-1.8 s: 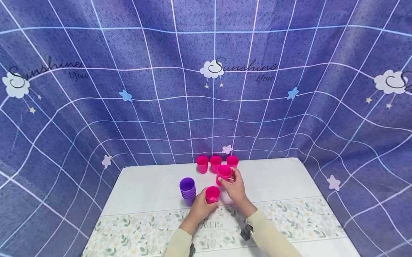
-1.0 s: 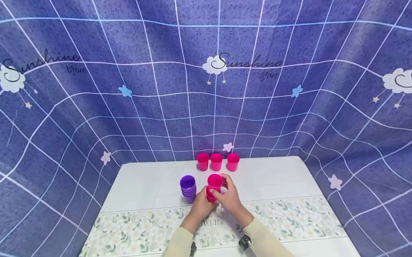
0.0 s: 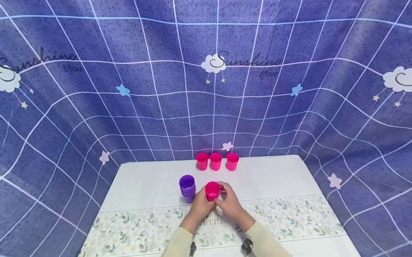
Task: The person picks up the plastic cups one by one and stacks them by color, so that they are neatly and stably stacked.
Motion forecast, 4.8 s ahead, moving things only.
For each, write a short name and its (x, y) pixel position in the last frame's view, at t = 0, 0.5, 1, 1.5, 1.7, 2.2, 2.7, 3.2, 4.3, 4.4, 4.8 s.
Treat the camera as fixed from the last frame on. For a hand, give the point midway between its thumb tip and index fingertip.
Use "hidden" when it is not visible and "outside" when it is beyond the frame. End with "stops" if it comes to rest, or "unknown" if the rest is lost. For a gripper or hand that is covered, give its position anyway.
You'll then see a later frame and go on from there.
pink plastic cup: (232, 161) (232, 161) (232, 161) (233, 159) (233, 159) (233, 160) (231, 165) (221, 168) (213, 184) stops
right hand: (211, 191) (222, 179) (230, 166) (231, 160) (231, 159) (229, 161) (227, 164) (217, 167) (208, 183) (208, 184) (208, 186)

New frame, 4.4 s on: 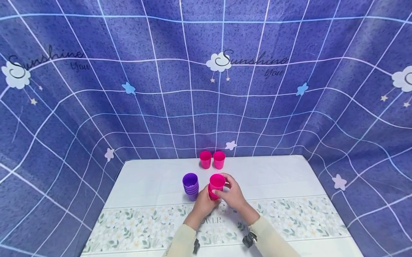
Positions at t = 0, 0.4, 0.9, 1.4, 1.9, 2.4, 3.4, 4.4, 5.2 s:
pink plastic cup: (219, 159) (219, 159) (219, 159) (219, 159) (219, 159) (219, 159) (219, 159) (223, 163) (228, 168)
right hand: (211, 182) (211, 185) (211, 187) (211, 187) (213, 188) (220, 179) (217, 159) (219, 162) (224, 164)

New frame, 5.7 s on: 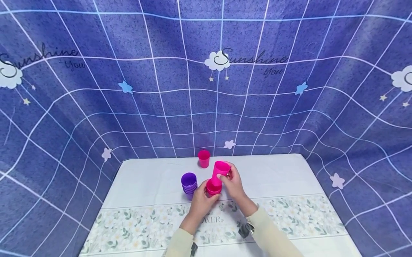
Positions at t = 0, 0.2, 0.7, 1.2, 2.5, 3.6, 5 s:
pink plastic cup: (220, 172) (218, 175) (215, 180) (214, 184) stops
right hand: (216, 168) (214, 172) (210, 179) (210, 183) (221, 169) (205, 159) (200, 158)

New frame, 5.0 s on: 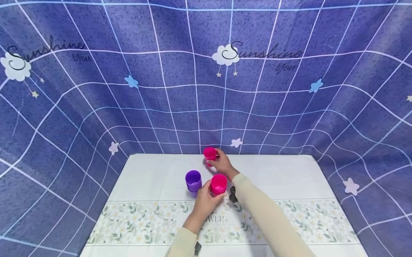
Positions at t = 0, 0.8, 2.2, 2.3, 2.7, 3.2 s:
pink plastic cup: (210, 156) (217, 154) (221, 173) (221, 175) (219, 180) (219, 183)
right hand: (205, 156) (212, 154) (217, 172) (216, 174) (215, 180) (215, 182)

